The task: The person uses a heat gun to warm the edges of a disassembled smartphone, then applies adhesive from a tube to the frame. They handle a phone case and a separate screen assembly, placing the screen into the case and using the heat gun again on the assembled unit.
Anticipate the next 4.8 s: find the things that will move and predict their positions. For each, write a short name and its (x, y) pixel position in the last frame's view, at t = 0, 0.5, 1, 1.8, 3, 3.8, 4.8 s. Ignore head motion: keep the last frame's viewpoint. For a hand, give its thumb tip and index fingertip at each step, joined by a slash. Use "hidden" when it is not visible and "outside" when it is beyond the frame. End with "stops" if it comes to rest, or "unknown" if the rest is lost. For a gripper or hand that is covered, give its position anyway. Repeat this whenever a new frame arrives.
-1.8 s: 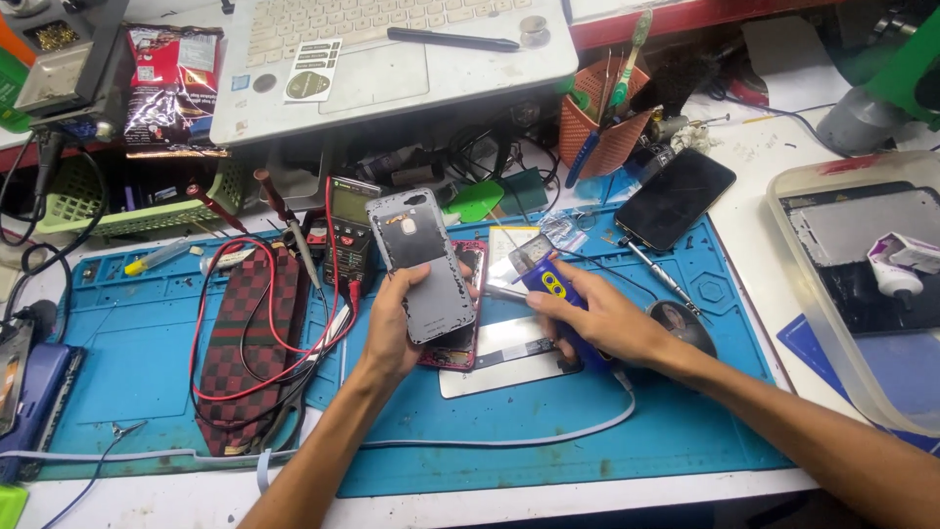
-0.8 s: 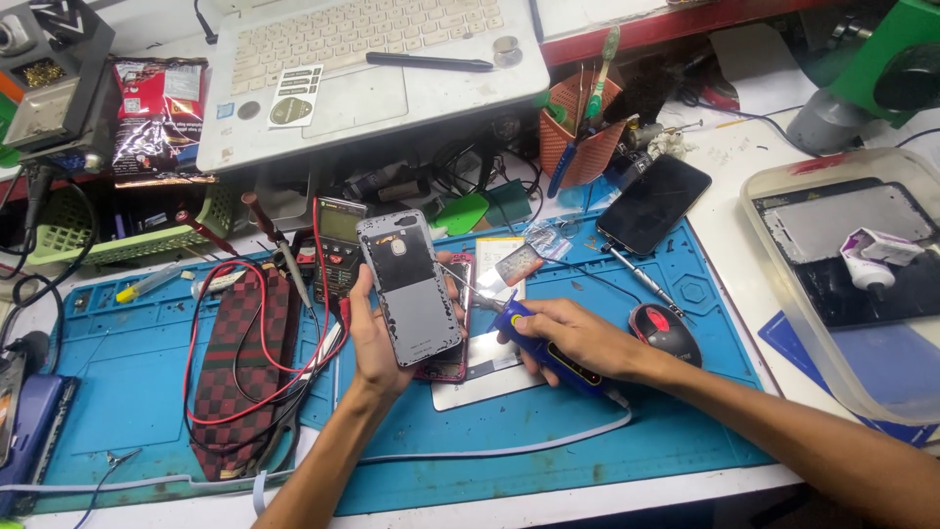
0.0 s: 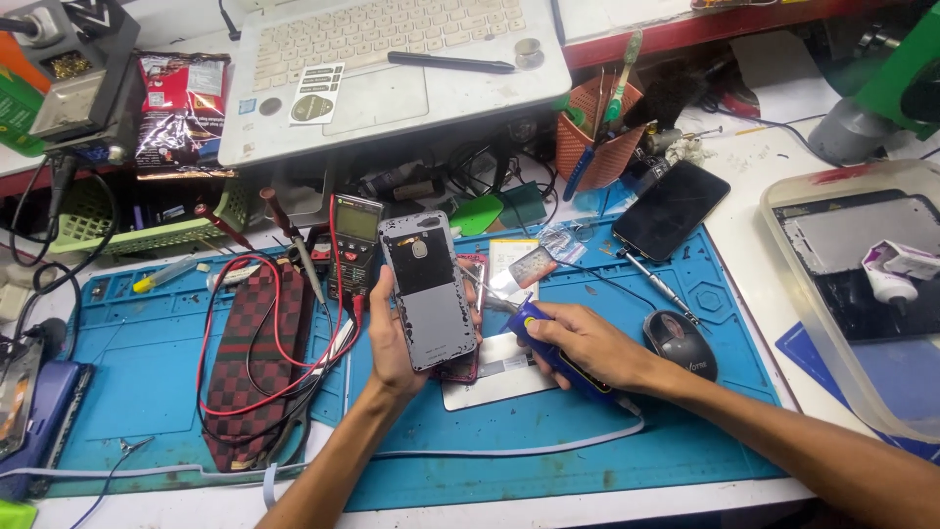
gray phone back cover: (427, 289) (426, 290) (429, 289) (425, 286) (421, 284) (415, 283) (408, 281)
left hand: (383, 270)/(470, 259) (380, 269)/(467, 258) (385, 267)/(471, 259) (381, 271)/(458, 253) (379, 269)/(458, 251) (368, 268)/(452, 248) (362, 269)/(442, 240)

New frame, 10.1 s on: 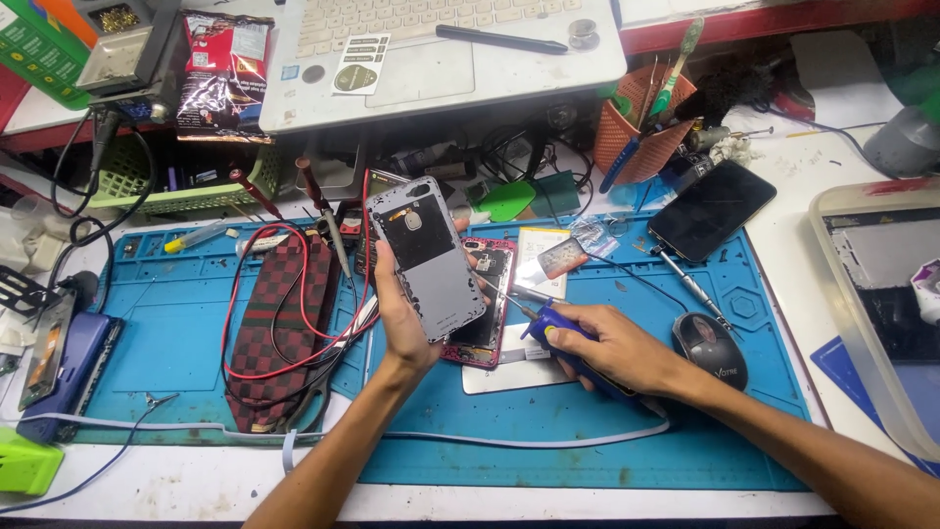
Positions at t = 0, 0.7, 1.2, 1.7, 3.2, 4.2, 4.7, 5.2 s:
gray phone back cover: (426, 257) (416, 254) (400, 242) (423, 246) (421, 243) (412, 240) (412, 242) (425, 207)
left hand: (380, 246)/(462, 218) (373, 247)/(418, 210) (443, 251)/(433, 203) (461, 263)/(465, 215) (464, 263)/(463, 217) (453, 259)/(452, 212) (454, 264)/(455, 222) (463, 254)/(468, 256)
right hand: (544, 332)/(547, 355) (546, 328)/(547, 352) (554, 312)/(549, 335) (550, 319)/(548, 336) (549, 322)/(545, 335) (547, 325)/(546, 338) (550, 319)/(551, 338) (549, 329)/(557, 348)

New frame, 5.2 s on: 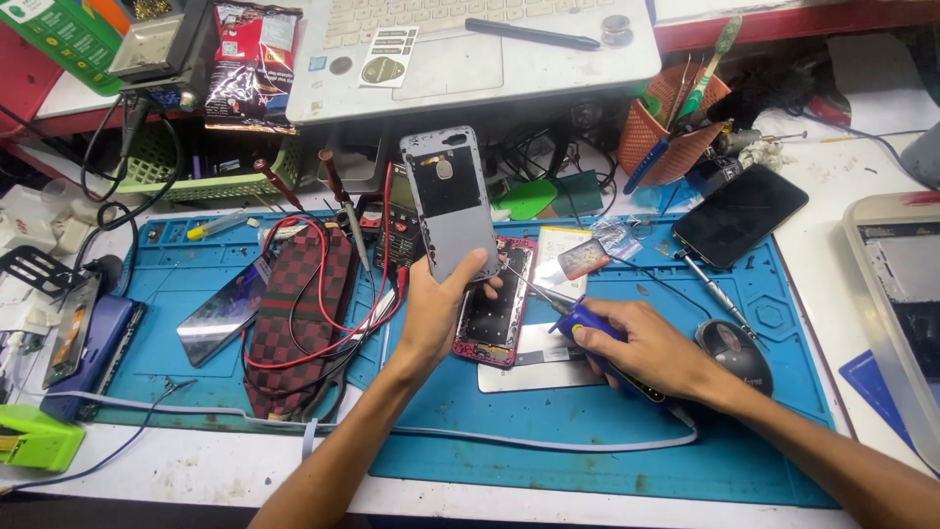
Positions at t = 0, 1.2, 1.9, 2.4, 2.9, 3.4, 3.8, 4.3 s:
left hand: (486, 252)/(490, 254) (483, 245)/(491, 249) (481, 245)/(488, 244) (482, 245)/(489, 243) (482, 246)/(490, 248) (483, 246)/(497, 252) (472, 240)/(497, 247) (473, 246)/(493, 248)

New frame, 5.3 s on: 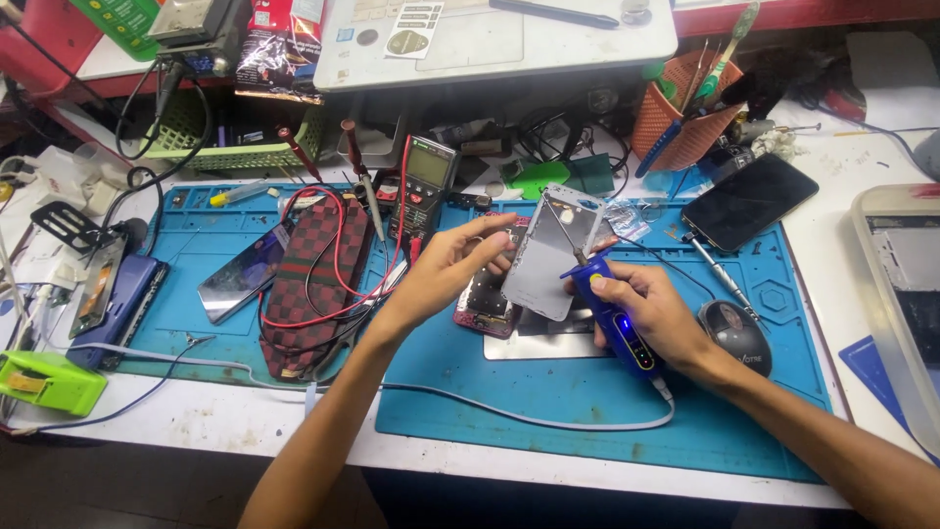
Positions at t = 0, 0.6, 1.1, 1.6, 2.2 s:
gray phone back cover: (554, 251) (535, 267) (535, 267) (535, 267) (566, 231)
smartphone with purple-lit screen: (244, 273) (247, 272) (205, 263) (189, 266) (189, 266)
left hand: (504, 243)/(518, 218) (260, 299)/(230, 239) (224, 275)/(185, 228) (294, 215)/(270, 186) (558, 278)/(562, 278)
right hand: (587, 274)/(578, 300) (571, 288)/(564, 309) (576, 294)/(551, 299) (573, 287)/(558, 303) (606, 276)/(583, 286)

